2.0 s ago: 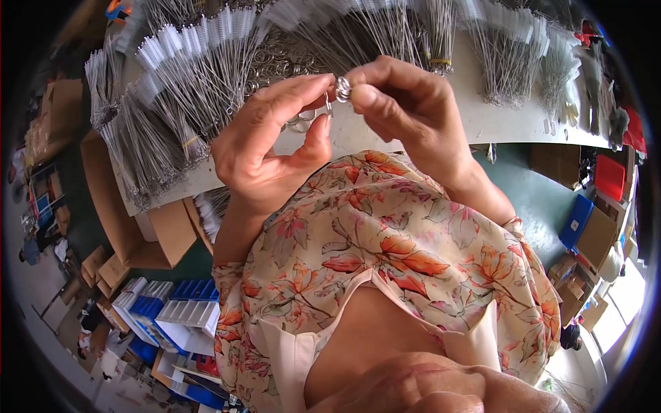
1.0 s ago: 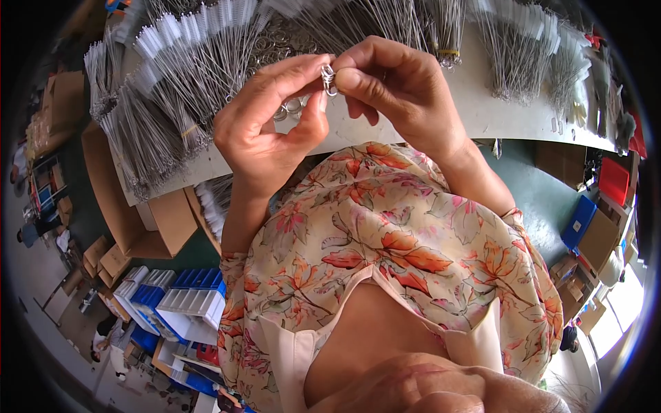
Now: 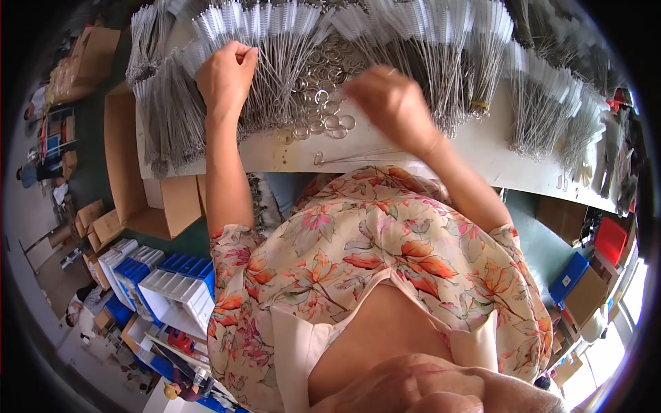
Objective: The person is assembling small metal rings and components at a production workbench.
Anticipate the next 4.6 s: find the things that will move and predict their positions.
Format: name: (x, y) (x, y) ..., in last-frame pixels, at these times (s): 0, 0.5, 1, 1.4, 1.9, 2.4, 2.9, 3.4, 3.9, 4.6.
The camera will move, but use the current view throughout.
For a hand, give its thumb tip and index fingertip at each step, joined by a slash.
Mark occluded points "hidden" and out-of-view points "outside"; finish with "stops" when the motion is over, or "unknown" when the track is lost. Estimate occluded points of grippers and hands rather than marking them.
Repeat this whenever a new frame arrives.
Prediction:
bunch of white-bristled wire brushes: hidden hidden (557, 65) (563, 103) (547, 80) (494, 25) (404, 130) (393, 112) (426, 156) (520, 191)
left hand: (257, 49)/(247, 55) (140, 89)/(138, 88) (157, 122)/(154, 125) (125, 87)/(124, 84) (168, 88)/(179, 81) (367, 79)/(375, 43) (413, 102)/(426, 79) (395, 154)/(401, 80) (426, 161)/(423, 144) (328, 146)/(320, 142)
right hand: (357, 94)/(354, 91) (383, 40)/(386, 42) (554, 76)/(553, 74) (564, 106)/(565, 106) (595, 148)/(596, 151) (469, 52)/(449, 30) (438, 34)/(420, 46) (405, 116)/(397, 114) (432, 155)/(422, 167) (490, 164)/(487, 163)

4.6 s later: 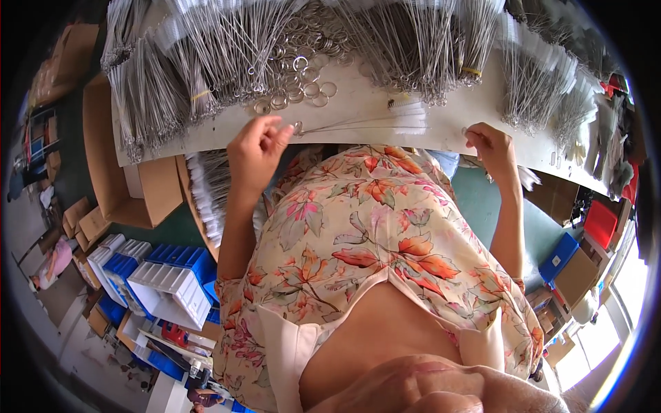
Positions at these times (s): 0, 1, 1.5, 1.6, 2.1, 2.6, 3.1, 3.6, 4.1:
metal split ring: (297, 127) (310, 89) (292, 56) (293, 60) (305, 54) (307, 62) (288, 62) (254, 104) (212, 152)
bunch of white-bristled wire brushes: (372, 121) (321, 101) (306, 86) (306, 88) (342, 97) (330, 101) (299, 91) (274, 178) (256, 167)
bunch of white-bristled wire brushes: (506, 165) (337, 90) (316, 76) (317, 77) (331, 56) (338, 81) (311, 74) (278, 131) (256, 181)
left hand: (286, 126)/(278, 122) (299, 98)/(303, 62) (280, 61)/(275, 28) (279, 66)/(279, 32) (292, 60)/(298, 22) (296, 53)/(305, 49) (269, 60)/(289, 54) (229, 108)/(259, 100) (183, 157)/(200, 141)
right hand: (472, 136)/(468, 135) (346, 92)/(338, 97) (318, 74)/(317, 76) (320, 78)/(316, 76) (333, 55)/(330, 46) (341, 68)/(332, 74) (328, 75)/(318, 71) (298, 129)/(292, 116) (229, 160)/(221, 142)

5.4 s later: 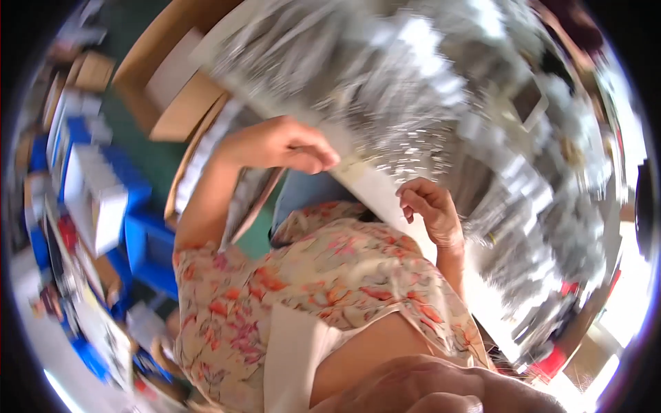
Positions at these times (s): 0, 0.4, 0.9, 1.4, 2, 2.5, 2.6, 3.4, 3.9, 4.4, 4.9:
bunch of white-bristled wire brushes: hidden hidden hidden hidden hidden (566, 171) (563, 191) (570, 194) (578, 198) (484, 238) (474, 261)
left hand: (317, 172)/(331, 162) outside outside (509, 29)/(491, 27) (482, 29)/(467, 23) outside outside outside/(395, 12) (518, 183)/(533, 172) (490, 227)/(511, 230) (474, 263)/(482, 251)
right hand: (407, 195)/(400, 194) (551, 218)/(542, 213) (540, 125)/(535, 129) (589, 134)/(581, 134) (554, 172)/(555, 175) (561, 178)/(562, 176) (573, 182)/(572, 182) (564, 216)/(565, 220) (572, 205)/(560, 187) (535, 201)/(532, 195) (476, 254)/(465, 252)

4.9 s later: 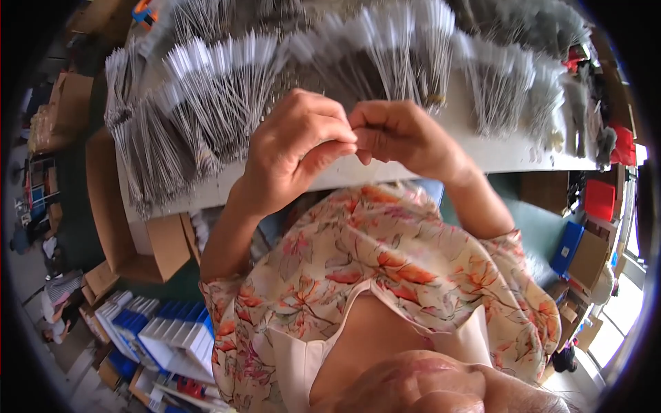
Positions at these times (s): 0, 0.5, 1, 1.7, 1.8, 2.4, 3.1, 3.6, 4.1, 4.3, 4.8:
metal split ring: hidden (313, 135) (318, 134) (314, 140) (320, 138) (312, 147) (300, 139) (300, 163) (294, 160) stops
bunch of white-bristled wire brushes: (358, 145) (483, 176) (330, 146) (348, 161) (366, 155) (415, 127) (308, 145) (377, 155) (362, 156) stops
left hand: (354, 148)/(346, 133) (317, 153)/(314, 145) (306, 133)/(309, 139) (303, 125)/(309, 119) (308, 126)/(311, 117) (313, 152)/(313, 124) (295, 138)/(293, 113) (223, 90)/(218, 90) (220, 87)/(213, 96) (221, 103)/(217, 109) (187, 110)/(195, 105)
right hand: (354, 137)/(351, 144) (427, 160)/(429, 159) (343, 141)/(334, 147) (327, 171)/(321, 160) (329, 171)/(323, 160) (341, 173)/(329, 162) (319, 142)/(315, 142) (317, 160)/(314, 160) (327, 62)/(325, 62) (326, 61)/(326, 63) (328, 66)/(334, 60)

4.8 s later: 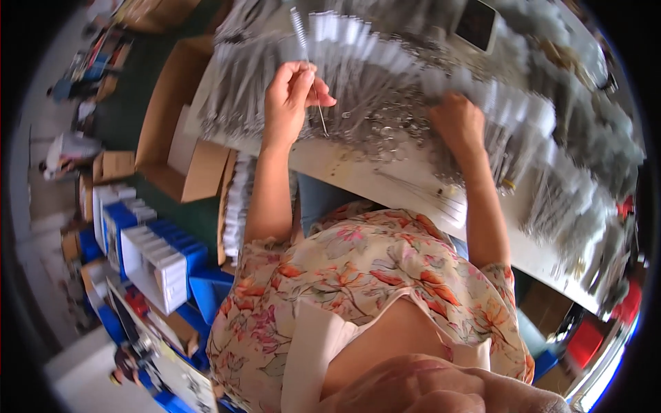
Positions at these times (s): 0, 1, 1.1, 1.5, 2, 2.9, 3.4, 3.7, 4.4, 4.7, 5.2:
metal split ring: (362, 163) (362, 163) (362, 163) hidden hidden hidden hidden hidden (393, 157) (409, 151) (416, 143)
bunch of white-bristled wire brushes: (418, 190) (418, 190) (418, 190) (418, 190) (418, 190) (418, 190) (418, 190) (418, 190) (442, 195) (443, 188) (425, 167)
bunch of white-bristled wire brushes: hidden (546, 163) (545, 158) (603, 212) (585, 202) (491, 164) (458, 194) (511, 227) (448, 204) (448, 197) (435, 180)
left hand: (310, 72)/(318, 72) (211, 40)/(214, 41) (247, 26)/(247, 18) (417, 134)/(428, 149) (425, 164)/(428, 177) (456, 159)/(476, 133) (453, 204)/(457, 181) (418, 163)/(414, 146) (392, 153)/(402, 147) (403, 149)/(417, 147) (409, 143)/(429, 129)
right hand: (439, 107)/(444, 104) (543, 170)/(545, 171) (538, 169)/(543, 170) (611, 213)/(605, 207) (612, 220)/(612, 219) (522, 126)/(504, 119) (457, 190)/(445, 194) (484, 216)/(481, 211) (412, 186)/(409, 185) (425, 184)/(422, 181) (437, 177)/(430, 177)

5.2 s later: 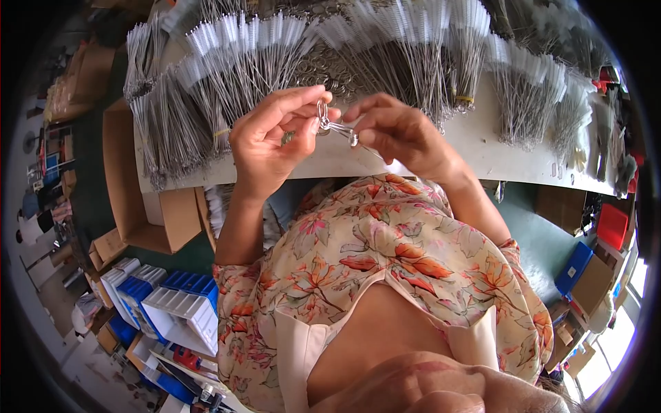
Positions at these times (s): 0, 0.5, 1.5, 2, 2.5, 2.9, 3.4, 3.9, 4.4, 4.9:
metal split ring: (321, 112) (326, 70) (315, 91) (323, 83) (319, 87) (294, 54) (294, 72) hidden hidden hidden
bunch of white-bristled wire brushes: (346, 131) (337, 92) (349, 138) (351, 122) (342, 119) (309, 105) (315, 95) (187, 195) hidden hidden
bunch of white-bristled wire brushes: (362, 141) (333, 68) (334, 105) (332, 85) (331, 95) (321, 66) (315, 94) (203, 173) hidden hidden
left hand: (310, 117)/(320, 92) (315, 82)/(313, 42) (312, 100)/(310, 66) (315, 91)/(316, 57) (302, 78)/(311, 55) (289, 48)/(302, 50) (277, 67)/(288, 66) (91, 151)/(104, 132) (255, 206)/(255, 205) (262, 221)/(259, 218)
right hand: (361, 138)/(356, 140) (349, 70)/(333, 74) (350, 104)/(346, 109) (343, 88)/(339, 86) (343, 96)/(337, 91) (337, 71)/(331, 71) (327, 81)/(323, 82) (315, 119)/(310, 108) (316, 172)/(311, 167) (317, 166)/(312, 162)

